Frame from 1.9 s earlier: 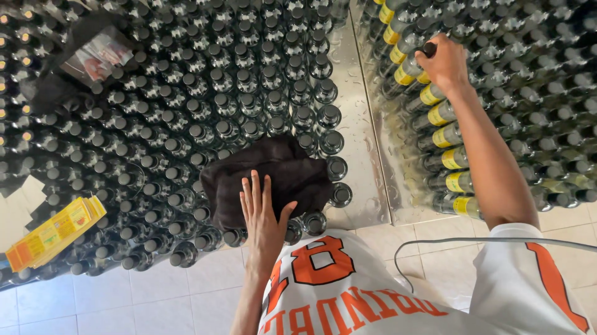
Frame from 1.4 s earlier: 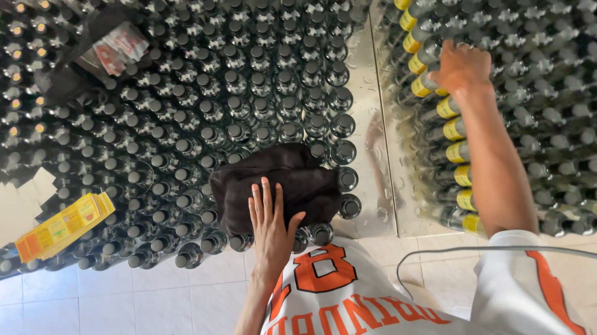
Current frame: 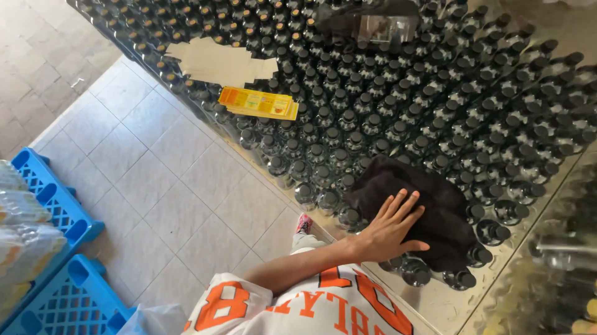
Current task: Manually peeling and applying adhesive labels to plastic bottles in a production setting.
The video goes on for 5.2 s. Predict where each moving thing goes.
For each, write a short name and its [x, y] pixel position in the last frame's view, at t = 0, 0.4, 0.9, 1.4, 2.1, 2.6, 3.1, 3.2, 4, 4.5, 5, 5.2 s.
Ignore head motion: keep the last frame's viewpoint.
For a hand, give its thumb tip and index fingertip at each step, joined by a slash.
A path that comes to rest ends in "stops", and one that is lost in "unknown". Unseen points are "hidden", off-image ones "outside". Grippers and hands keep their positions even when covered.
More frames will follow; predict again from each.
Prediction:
clear plastic bottle with black cap: hidden [482, 239] [417, 211] [424, 211] [414, 214] [415, 219] [417, 218] [416, 218] [424, 209] stops
yellow adhesive label: [257, 102] [257, 102] [257, 102] [257, 102] [257, 102] [257, 102] [247, 110] [247, 110] [416, 205] [446, 236] [443, 237] [448, 239]
white label backing paper: hidden hidden hidden hidden hidden hidden hidden hidden [414, 206] [438, 234] [436, 235] [442, 239]
left hand: [424, 247]/[421, 207] [390, 234]/[399, 207] [359, 216]/[368, 200] [378, 228]/[391, 211] [385, 231]/[395, 215] [319, 157]/[323, 142] [270, 127]/[271, 119] [271, 127]/[272, 120] [401, 201]/[396, 187] [419, 223]/[420, 213] [420, 222]/[422, 213] [421, 228]/[424, 219]
right hand: outside [532, 223]/[557, 224] [438, 178]/[450, 182] [463, 189]/[455, 179] [426, 187]/[445, 180] [432, 189]/[452, 185] [435, 191]/[456, 189] [434, 191]/[455, 189] [400, 211]/[433, 194] [420, 227]/[443, 214] [430, 231]/[444, 222] [431, 232]/[453, 221]

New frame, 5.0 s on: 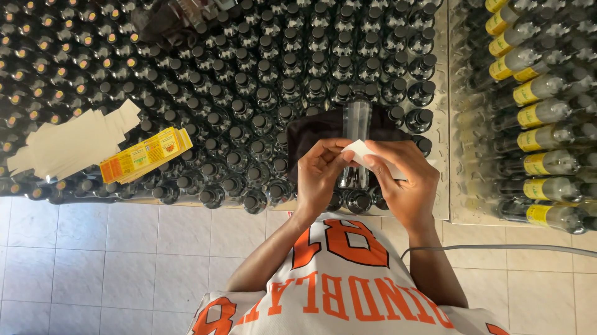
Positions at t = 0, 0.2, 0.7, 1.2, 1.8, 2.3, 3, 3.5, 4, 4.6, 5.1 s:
yellow adhesive label: [373, 156] [378, 155] [382, 164] [376, 170] [353, 163] [377, 151] [352, 158] [379, 132] [394, 145] [369, 143] [340, 136]
white label backing paper: [371, 155] [378, 155] [383, 165] [375, 170] [356, 186] [363, 183] [334, 163] [206, 122] [55, 152] hidden hidden
left hand: [353, 153]/[351, 143] [358, 157]/[355, 147] [357, 157]/[358, 150] [360, 159]/[362, 152] [355, 159]/[339, 128] [357, 171]/[360, 161] [319, 160]/[335, 160] [160, 134]/[166, 122] [23, 160]/[8, 165] [336, 181]/[339, 144] [313, 145]/[319, 139]
right hand: [363, 157]/[368, 141] [364, 157]/[374, 135] [359, 161]/[365, 145] [382, 152]/[382, 150] [385, 169]/[386, 153] [404, 158]/[408, 157] [346, 173]/[344, 165] [428, 138]/[432, 142] [458, 153]/[441, 149] [389, 163]/[393, 166] [358, 179]/[351, 169]

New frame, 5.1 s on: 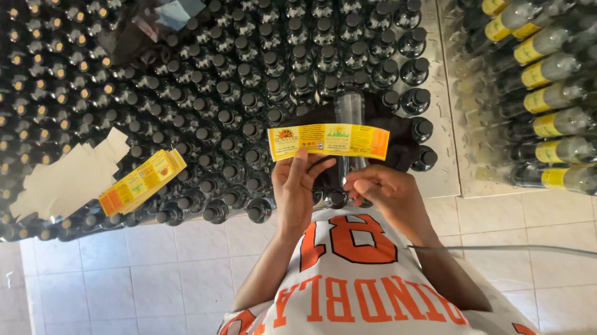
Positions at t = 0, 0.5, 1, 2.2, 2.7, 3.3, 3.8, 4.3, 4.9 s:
clear plastic bottle with black cap: [350, 130] [350, 130] [350, 130] [350, 130] [350, 130] [350, 137] [354, 129] [377, 134] [397, 132]
yellow adhesive label: [328, 141] [354, 147] [357, 133] [353, 129] [353, 131] [353, 132] [358, 133] [380, 153] [381, 158]
left hand: [303, 153]/[309, 144] [331, 155]/[333, 152] [337, 131]/[333, 130] [331, 127]/[328, 129] [332, 127]/[328, 131] [334, 133]/[329, 132] [340, 129]/[337, 131] [341, 147]/[342, 146] [352, 161]/[346, 149]
right hand: [354, 184]/[347, 172] [374, 149]/[377, 153] [370, 129]/[376, 134] [362, 124]/[370, 126] [362, 127]/[371, 129] [364, 127]/[371, 129] [370, 130]/[378, 125] [401, 156]/[410, 135] [379, 183]/[390, 144]

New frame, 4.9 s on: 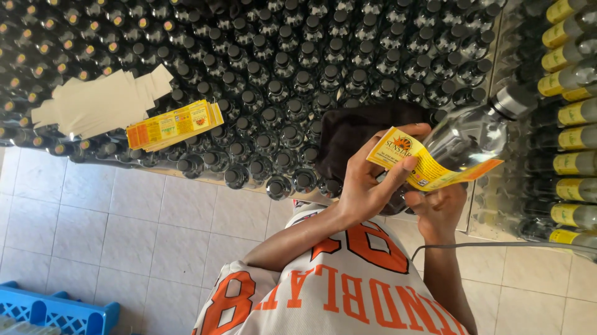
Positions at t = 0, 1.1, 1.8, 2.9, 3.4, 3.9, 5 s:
clear plastic bottle with black cap: [452, 149] [463, 148] [425, 153] [393, 153] [388, 155] [381, 152] [386, 149]
yellow adhesive label: [427, 169] [445, 170] [430, 190] [392, 182] [397, 188] [399, 184] [393, 164]
left hand: [419, 159]/[413, 147] [422, 167]/[426, 146] [420, 197]/[417, 129] [367, 154]/[394, 132] [382, 161]/[402, 144] [386, 165]/[390, 111] [418, 180]/[393, 135]
right hand: [408, 195]/[427, 162] [418, 177]/[435, 171] [401, 176]/[443, 155] [379, 182]/[418, 160] [374, 191]/[404, 168] [366, 200]/[382, 185] [377, 194]/[396, 173]

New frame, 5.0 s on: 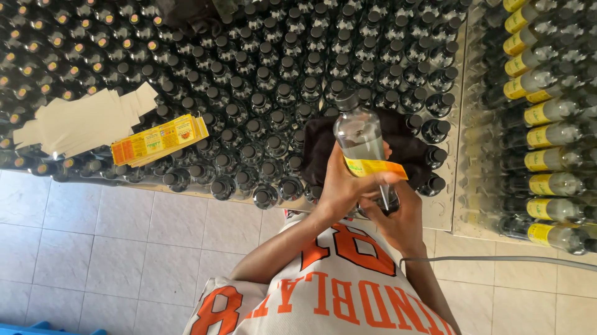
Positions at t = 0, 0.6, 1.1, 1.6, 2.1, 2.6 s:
clear plastic bottle with black cap: [364, 154] [364, 150] [370, 147] [373, 147] [373, 147] [377, 150]
yellow adhesive label: [371, 167] [372, 165] [377, 158] [379, 155] [377, 150] [383, 157]
left hand: [395, 182]/[370, 140] [390, 157]/[374, 131] [394, 159]/[372, 127] [406, 165]/[387, 130] [399, 153]/[381, 125] [401, 149]/[380, 126]
right hand: [359, 197]/[376, 177] [362, 190]/[394, 162] [372, 179]/[407, 160] [386, 172]/[410, 162] [385, 173]/[409, 162] [385, 176]/[415, 162]

